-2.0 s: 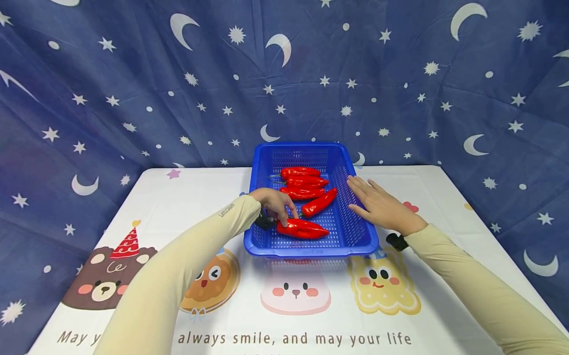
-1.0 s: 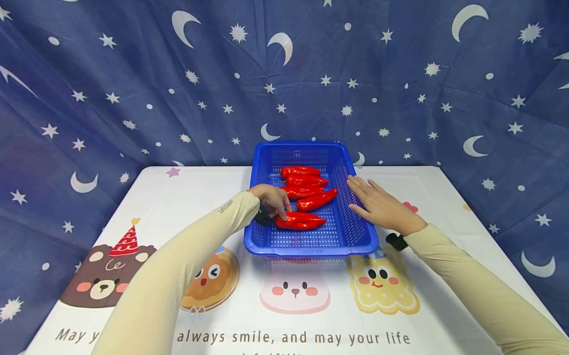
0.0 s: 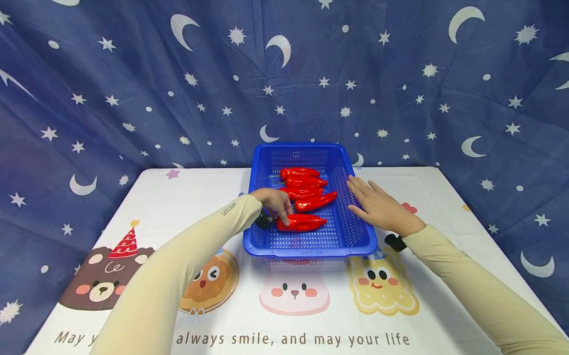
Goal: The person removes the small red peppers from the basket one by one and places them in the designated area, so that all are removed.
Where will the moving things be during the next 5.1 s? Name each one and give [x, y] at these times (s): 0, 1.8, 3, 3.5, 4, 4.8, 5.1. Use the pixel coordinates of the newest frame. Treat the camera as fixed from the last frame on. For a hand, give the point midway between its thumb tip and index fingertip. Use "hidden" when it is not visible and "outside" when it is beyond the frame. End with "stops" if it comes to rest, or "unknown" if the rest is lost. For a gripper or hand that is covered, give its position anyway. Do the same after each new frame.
red pepper: [301, 223] [297, 191] [238, 178] [214, 180] [211, 182] [218, 190] [221, 194]
left hand: [288, 222] [282, 192] [224, 181] [202, 182] [199, 183] [208, 191] [211, 193]

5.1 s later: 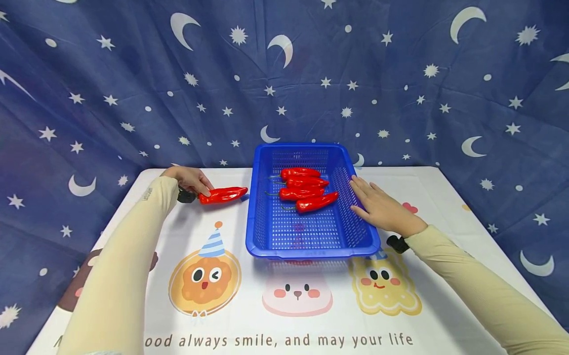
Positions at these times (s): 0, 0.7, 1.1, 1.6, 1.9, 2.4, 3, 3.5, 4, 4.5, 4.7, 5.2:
left hand: [212, 195] [214, 198] [213, 194] [212, 193] [212, 191] [212, 188] [212, 190] [213, 187] [209, 174] [202, 165] [204, 163] [221, 163]

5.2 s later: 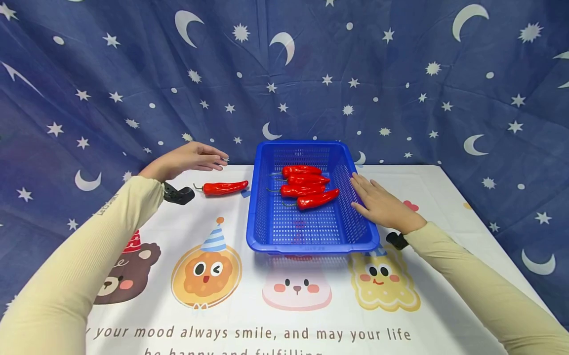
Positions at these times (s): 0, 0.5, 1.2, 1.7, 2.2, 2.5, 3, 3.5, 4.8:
left hand: [223, 159] [245, 161] [275, 165] [294, 172] [303, 176] [307, 179] [311, 184] [313, 189] [314, 196]

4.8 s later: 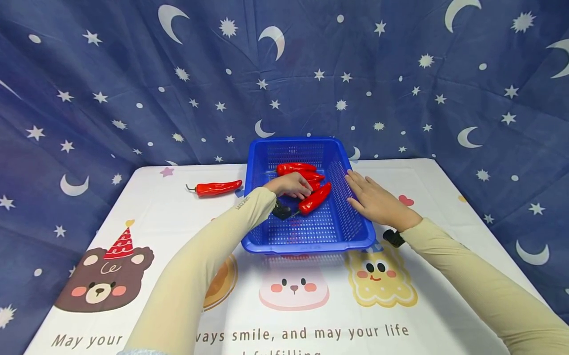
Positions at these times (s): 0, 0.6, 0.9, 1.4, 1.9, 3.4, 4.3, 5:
red pepper: [315, 200] [317, 200] [317, 201] [318, 206] [317, 210] [317, 214] stops
left hand: [309, 193] [311, 200] [312, 202] [313, 207] [312, 208] [309, 215] [305, 217] [303, 217]

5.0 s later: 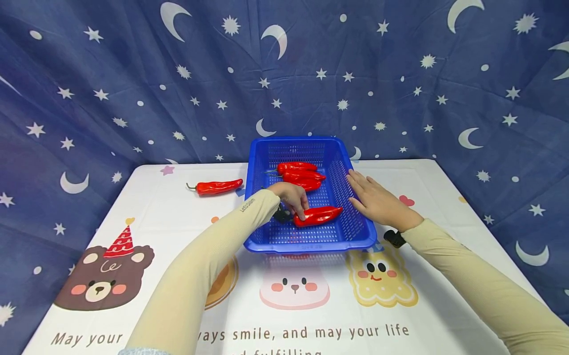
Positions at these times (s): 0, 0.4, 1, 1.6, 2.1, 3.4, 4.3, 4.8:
red pepper: [317, 216] [318, 217] [318, 215] [318, 206] [315, 201] [294, 191] [271, 185] [259, 183]
left hand: [304, 216] [305, 216] [306, 214] [305, 207] [303, 202] [281, 190] [258, 186] [246, 185]

